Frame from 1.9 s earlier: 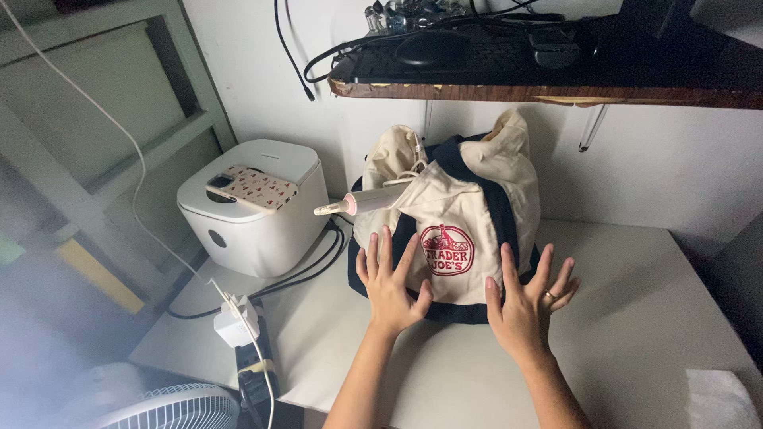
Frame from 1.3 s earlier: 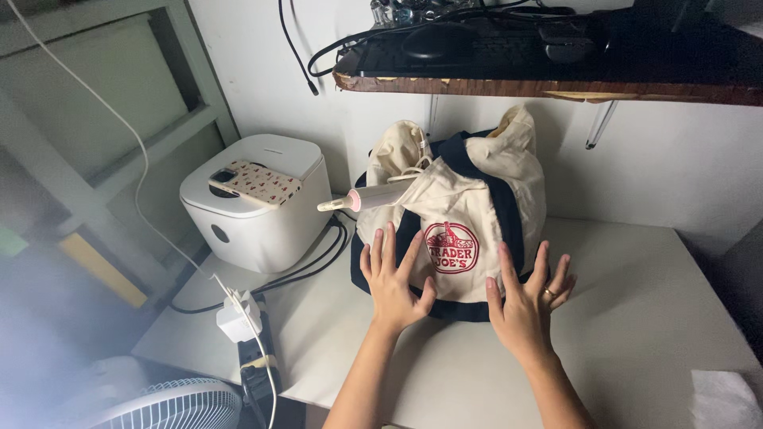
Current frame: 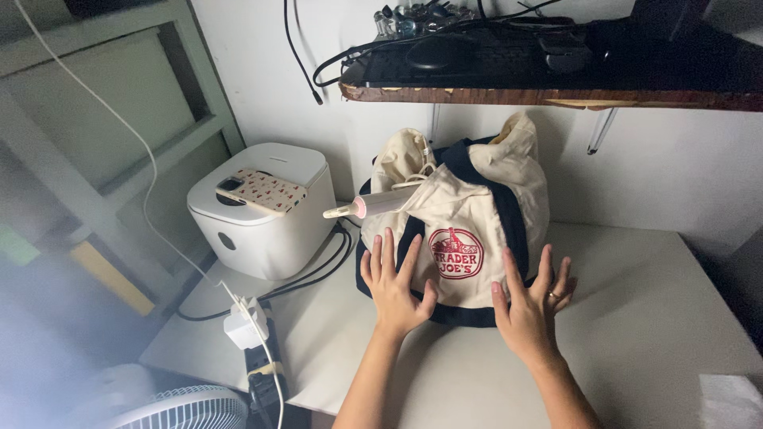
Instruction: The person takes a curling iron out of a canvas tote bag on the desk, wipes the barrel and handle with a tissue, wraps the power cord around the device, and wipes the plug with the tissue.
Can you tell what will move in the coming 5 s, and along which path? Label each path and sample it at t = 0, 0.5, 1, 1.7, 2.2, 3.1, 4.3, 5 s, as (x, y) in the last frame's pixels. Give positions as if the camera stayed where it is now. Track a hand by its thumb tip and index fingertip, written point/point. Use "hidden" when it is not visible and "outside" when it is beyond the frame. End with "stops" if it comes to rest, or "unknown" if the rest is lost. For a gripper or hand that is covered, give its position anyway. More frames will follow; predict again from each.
white and pink curling iron: (384, 203) (384, 203) (386, 213) (478, 209) (579, 214) (554, 263) (516, 330) (528, 318)
left hand: (432, 284)/(418, 237) (428, 285)/(412, 237) (420, 282)/(403, 243) (450, 286)/(412, 238) (450, 284)/(417, 239) (496, 333)/(517, 275) (467, 235)/(463, 238) (341, 207)/(363, 235)
right hand: (492, 288)/(503, 254) (439, 246)/(434, 210) (393, 221)/(391, 192) (469, 224)/(480, 202) (642, 253)/(692, 230) (609, 289)/(602, 272) (566, 297)/(551, 296) (578, 295)/(569, 293)

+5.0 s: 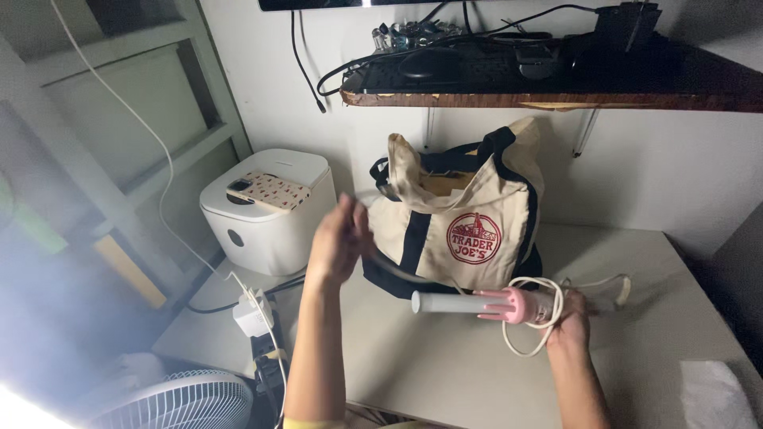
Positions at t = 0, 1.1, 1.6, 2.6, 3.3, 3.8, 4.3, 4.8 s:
white and pink curling iron: (520, 306) (519, 303) (515, 301) (451, 297) (433, 300) (438, 307) stops
white tissue: (715, 396) (715, 396) (715, 396) (715, 396) (624, 353) (495, 277) (449, 236) (444, 248)
left hand: (341, 195)/(360, 221) (355, 312)/(353, 312) (373, 319)/(363, 304) (429, 268)/(448, 264) (425, 285)/(439, 265) (442, 301)/(450, 269) (445, 300)/(447, 260) (436, 297)/(446, 260)
right hand: (567, 283)/(558, 281) (576, 287)/(558, 283) (573, 291)/(555, 285) (506, 340)/(511, 320) (634, 302)/(635, 298) (483, 252)/(473, 240) (461, 254)/(458, 234) (447, 278)/(441, 245)

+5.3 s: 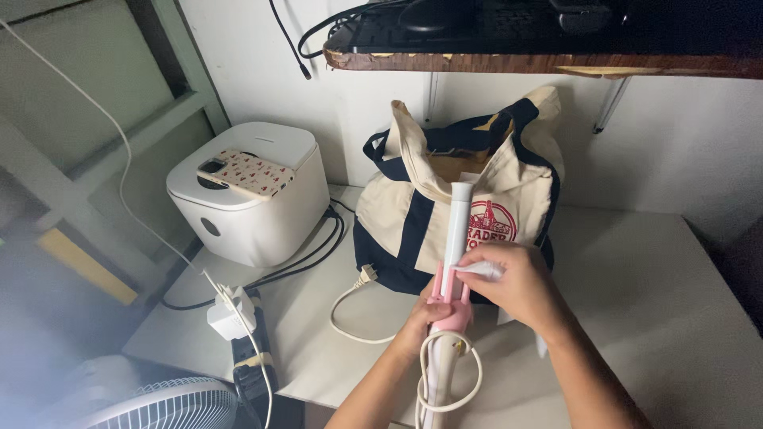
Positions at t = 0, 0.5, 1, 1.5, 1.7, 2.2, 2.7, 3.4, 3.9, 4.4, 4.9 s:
white and pink curling iron: (448, 317) (441, 315) (440, 316) (436, 317) (438, 318) (439, 319) (439, 320) (437, 321) (448, 332) (458, 326) (475, 317)
white tissue: (482, 272) (473, 263) (478, 257) (482, 252) (482, 249) (488, 242) hidden hidden (506, 303) (509, 299) (521, 297)
left hand: (446, 310)/(463, 272) (431, 303)/(458, 276) (427, 296)/(456, 290) (427, 295)/(459, 275) (429, 293)/(460, 294) (432, 295)/(461, 295) (427, 297)/(462, 309) (427, 303)/(461, 281) (440, 318)/(478, 290) (463, 321)/(481, 291) (485, 334)/(489, 314)
right hand: (460, 277)/(462, 263) (462, 294)/(446, 270) (460, 294)/(445, 277) (457, 313)/(448, 304) (460, 294)/(458, 289) (465, 283)/(459, 277) (477, 283)/(460, 260) (473, 282)/(455, 272) (490, 244)/(478, 253) (490, 238)/(483, 245) (503, 229)/(497, 234)

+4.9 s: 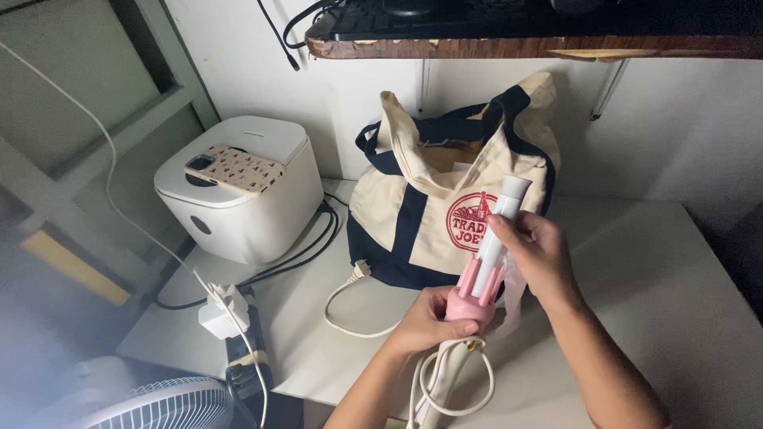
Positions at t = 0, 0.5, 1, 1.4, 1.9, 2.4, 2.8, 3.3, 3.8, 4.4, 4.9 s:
white and pink curling iron: (469, 311) (466, 307) (461, 307) (432, 278) (430, 280) (434, 282) (437, 282) (435, 282) (430, 281) stops
white tissue: (513, 292) (510, 283) (508, 283) (496, 302) (425, 286) (422, 288) (500, 285) (449, 303) (441, 305) (448, 305) (451, 304)
left hand: (478, 329)/(482, 307) (474, 318)/(477, 305) (468, 321)/(481, 296) (405, 273)/(438, 262) (415, 277)/(426, 247) (427, 282)/(437, 258) (410, 276)/(437, 258) (411, 277)/(433, 257) (421, 284)/(431, 254) (405, 280)/(425, 250) (403, 279)/(425, 253)
right hand: (495, 221)/(489, 225) (503, 217)/(490, 221) (493, 220)/(483, 218) (484, 270)/(474, 259) (436, 286)/(433, 273) (432, 287)/(430, 276) (486, 268)/(482, 261) (438, 286)/(434, 275) (429, 289)/(422, 274) (432, 285)/(437, 270) (434, 281)/(438, 268)

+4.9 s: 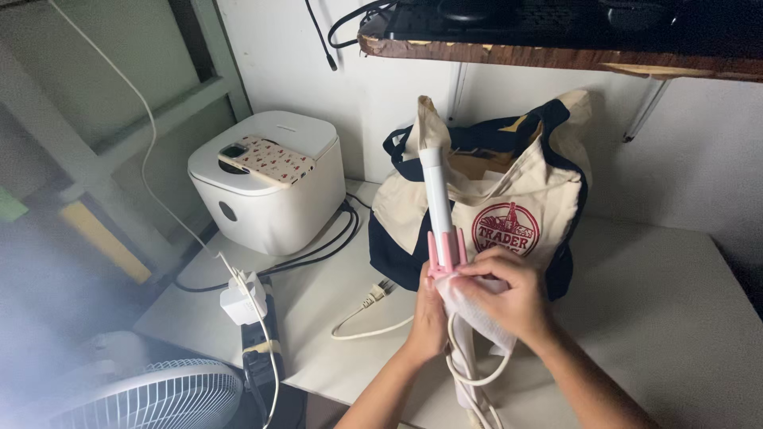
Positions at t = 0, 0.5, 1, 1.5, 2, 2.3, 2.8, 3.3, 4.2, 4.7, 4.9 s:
white and pink curling iron: (449, 282) (454, 283) (454, 285) (455, 286) (453, 286) (452, 285) (453, 287) (449, 284) (498, 271) (545, 241) (537, 241)
white tissue: (473, 310) (484, 318) (487, 309) (492, 312) (490, 316) (490, 309) (492, 311) (488, 307) (529, 308) (573, 290) (560, 304)
left hand: (427, 281)/(450, 258) (433, 282)/(453, 253) (433, 283)/(452, 253) (431, 281)/(454, 255) (429, 281)/(455, 261) (428, 279)/(454, 263) (429, 280)/(454, 259) (426, 278)/(452, 266) (471, 261)/(498, 235) (519, 227)/(543, 199) (508, 226)/(542, 201)
right hand: (458, 285)/(464, 273) (458, 282)/(468, 276) (467, 279)/(472, 273) (473, 285)/(478, 275) (469, 287)/(476, 277) (470, 278)/(473, 273) (472, 280)/(476, 272) (469, 273)/(472, 266) (523, 265)/(539, 242) (576, 240)/(583, 229) (556, 259)/(565, 250)

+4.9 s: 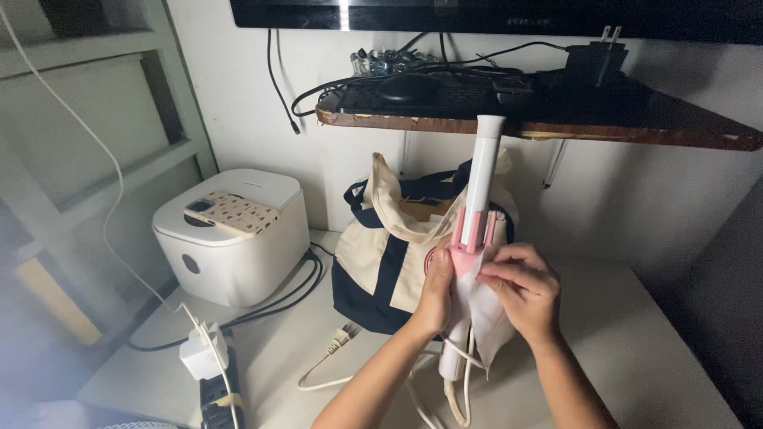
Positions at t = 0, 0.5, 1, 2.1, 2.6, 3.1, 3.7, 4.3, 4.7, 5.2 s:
white and pink curling iron: (466, 262) (454, 301) (442, 305) (439, 304) stops
white tissue: (486, 312) (479, 343) (462, 323) (450, 292) (448, 288) (449, 288) (449, 294) (452, 327) (467, 324) (450, 293)
left hand: (442, 251)/(468, 231) (430, 289)/(459, 280) (424, 301)/(442, 287) (423, 295)/(442, 288) (429, 300)/(440, 287) (424, 298)/(436, 282) (419, 296)/(435, 286) (414, 296)/(432, 284) (411, 292)/(434, 284) (415, 296)/(442, 288)
right hand: (481, 276)/(486, 268) (466, 292)/(465, 280) (464, 305)/(460, 291) (447, 315)/(443, 302) (441, 319)/(436, 303) (444, 320)/(436, 305) (450, 312)/(448, 294) (448, 313)/(446, 296) (476, 300)/(474, 288) (447, 314)/(447, 302)

